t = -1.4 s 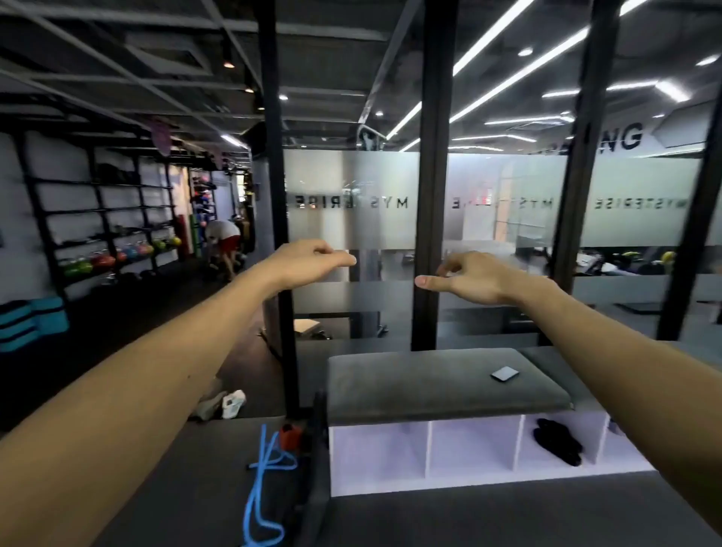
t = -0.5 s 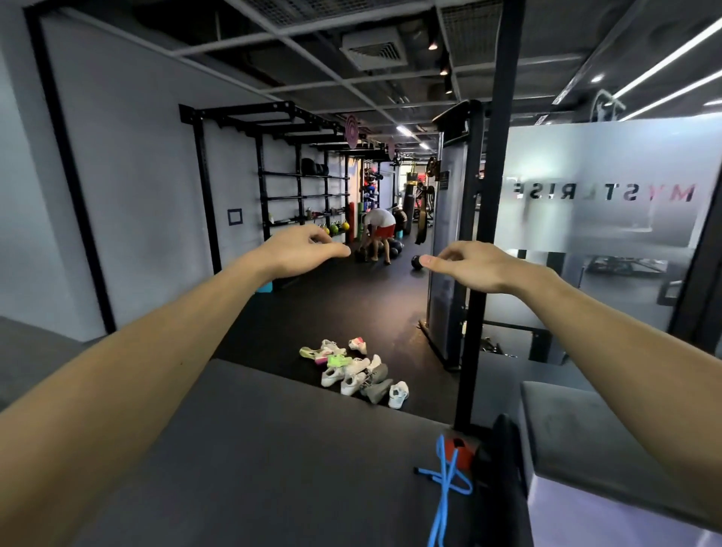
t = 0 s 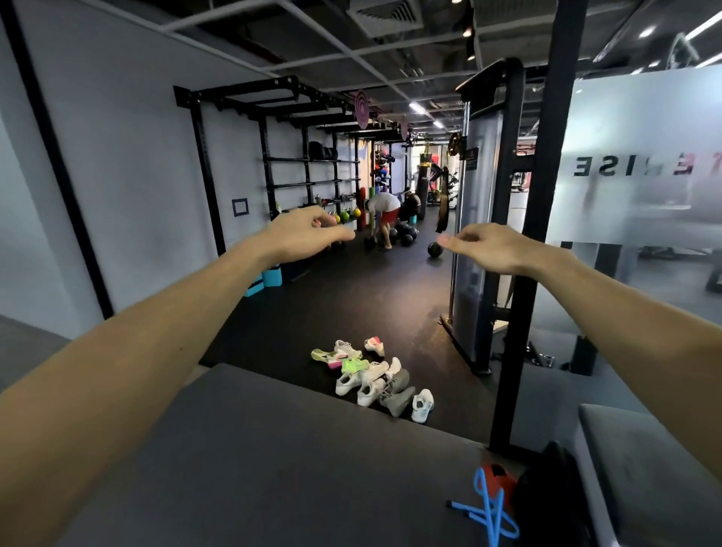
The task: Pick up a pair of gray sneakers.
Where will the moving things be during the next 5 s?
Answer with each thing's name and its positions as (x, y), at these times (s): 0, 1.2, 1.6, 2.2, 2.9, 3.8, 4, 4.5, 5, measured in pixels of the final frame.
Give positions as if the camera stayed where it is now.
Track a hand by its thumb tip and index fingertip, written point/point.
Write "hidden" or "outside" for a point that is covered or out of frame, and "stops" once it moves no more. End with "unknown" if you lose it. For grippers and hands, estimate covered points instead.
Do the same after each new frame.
gray sneaker: (396, 385) (396, 385) (396, 385) (396, 385) (396, 385) (396, 385) (396, 385) (394, 384) (394, 362)
gray sneaker: (398, 401) (398, 401) (398, 401) (398, 401) (398, 401) (398, 401) (398, 401) (406, 403) (411, 379)
left hand: (357, 228)/(340, 224) (391, 204)/(386, 205) (392, 204)/(389, 205) (390, 214)/(389, 214) (394, 258)/(394, 257) (385, 381)/(385, 381) (383, 392)/(384, 392) (382, 400)/(383, 398) (389, 377)/(387, 373)
right hand: (440, 233)/(452, 242) (418, 208)/(426, 212) (412, 206)/(419, 210) (406, 213)/(413, 217) (405, 258)/(409, 261) (391, 380)/(393, 384) (387, 391)/(389, 395) (385, 403)/(388, 400) (399, 383)/(398, 378)

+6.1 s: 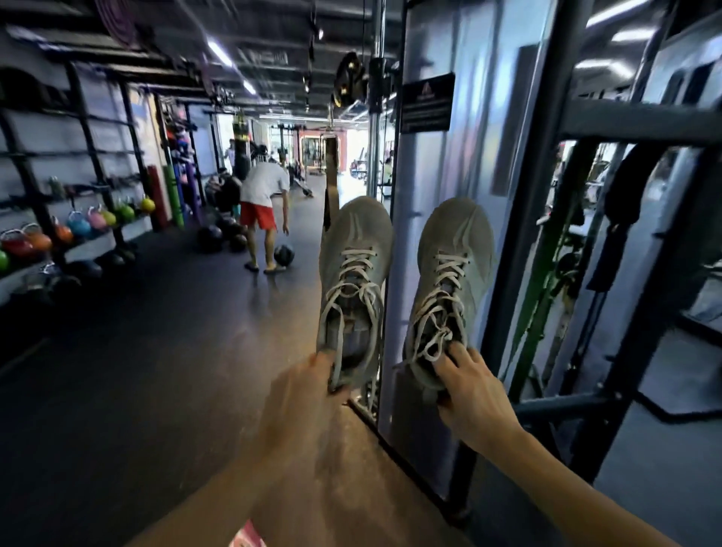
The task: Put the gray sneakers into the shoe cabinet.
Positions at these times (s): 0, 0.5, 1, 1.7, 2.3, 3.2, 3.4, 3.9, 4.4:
gray sneaker: (354, 291) (396, 200) (642, 195) hidden hidden hidden hidden hidden hidden
gray sneaker: (449, 291) (538, 213) outside hidden hidden hidden hidden hidden hidden
left hand: (354, 376)/(341, 358) (387, 325)/(369, 301) outside unknown
right hand: (442, 393)/(433, 361) (520, 363)/(510, 321) outside unknown

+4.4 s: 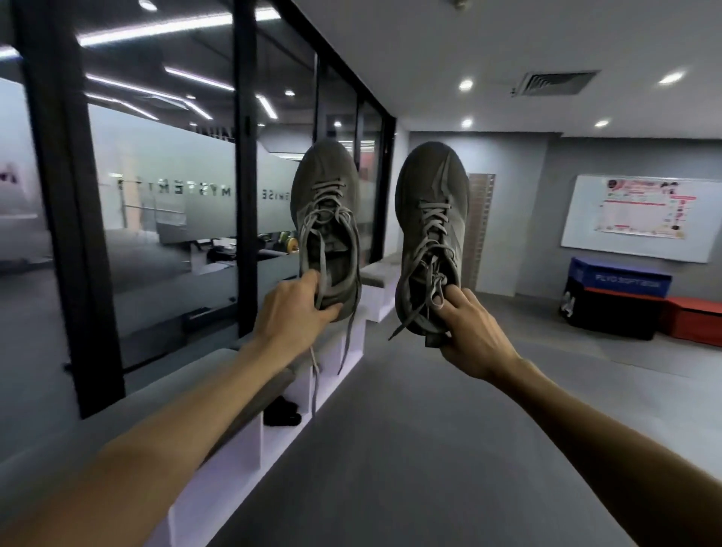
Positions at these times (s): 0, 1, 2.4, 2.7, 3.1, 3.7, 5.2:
gray sneaker: (326, 228) (191, 352) outside outside outside outside outside
gray sneaker: (431, 239) (243, 332) outside outside outside outside outside
left hand: (339, 304)/(319, 290) (210, 426)/(185, 424) outside outside outside outside outside
right hand: (433, 338)/(426, 310) (272, 402)/(262, 391) outside outside outside outside outside

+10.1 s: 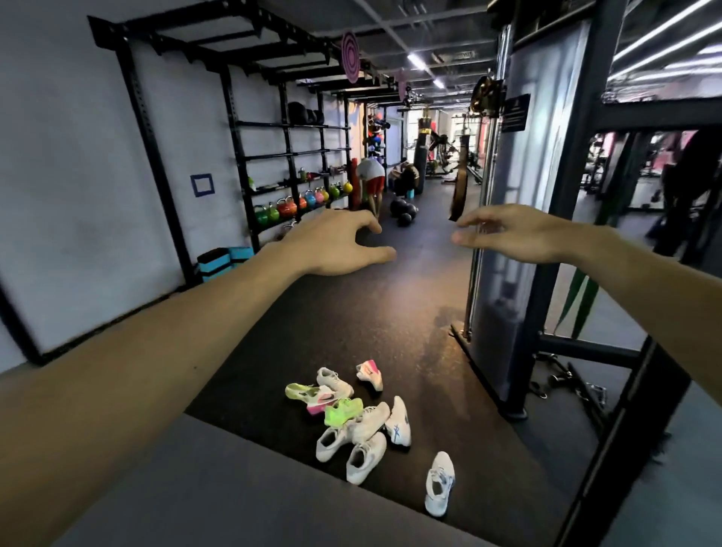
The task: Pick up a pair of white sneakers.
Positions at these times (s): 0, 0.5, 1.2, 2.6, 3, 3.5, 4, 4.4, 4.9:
white sneaker with blue logo: (398, 422) (398, 422) (398, 422) (398, 422) (398, 422) (399, 419) (406, 417) (413, 423) (429, 338)
white sneaker with blue logo: (439, 484) (439, 484) (439, 484) (439, 484) (439, 484) (440, 483) (442, 486) (443, 463) (455, 366)
left hand: (396, 250)/(380, 228) (376, 221)/(372, 211) (412, 233)/(413, 226) (404, 430)/(405, 423) (401, 433)/(396, 428) (401, 435)/(390, 429) (408, 433)/(405, 430) (403, 429)/(406, 424) (414, 349)/(415, 344)
right hand: (456, 231)/(454, 223) (409, 209)/(418, 206) (437, 226)/(446, 226) (434, 461)/(436, 453) (431, 483)/(434, 461) (440, 486)/(448, 472) (441, 489)/(445, 487) (448, 468)/(445, 466) (461, 370)/(458, 369)

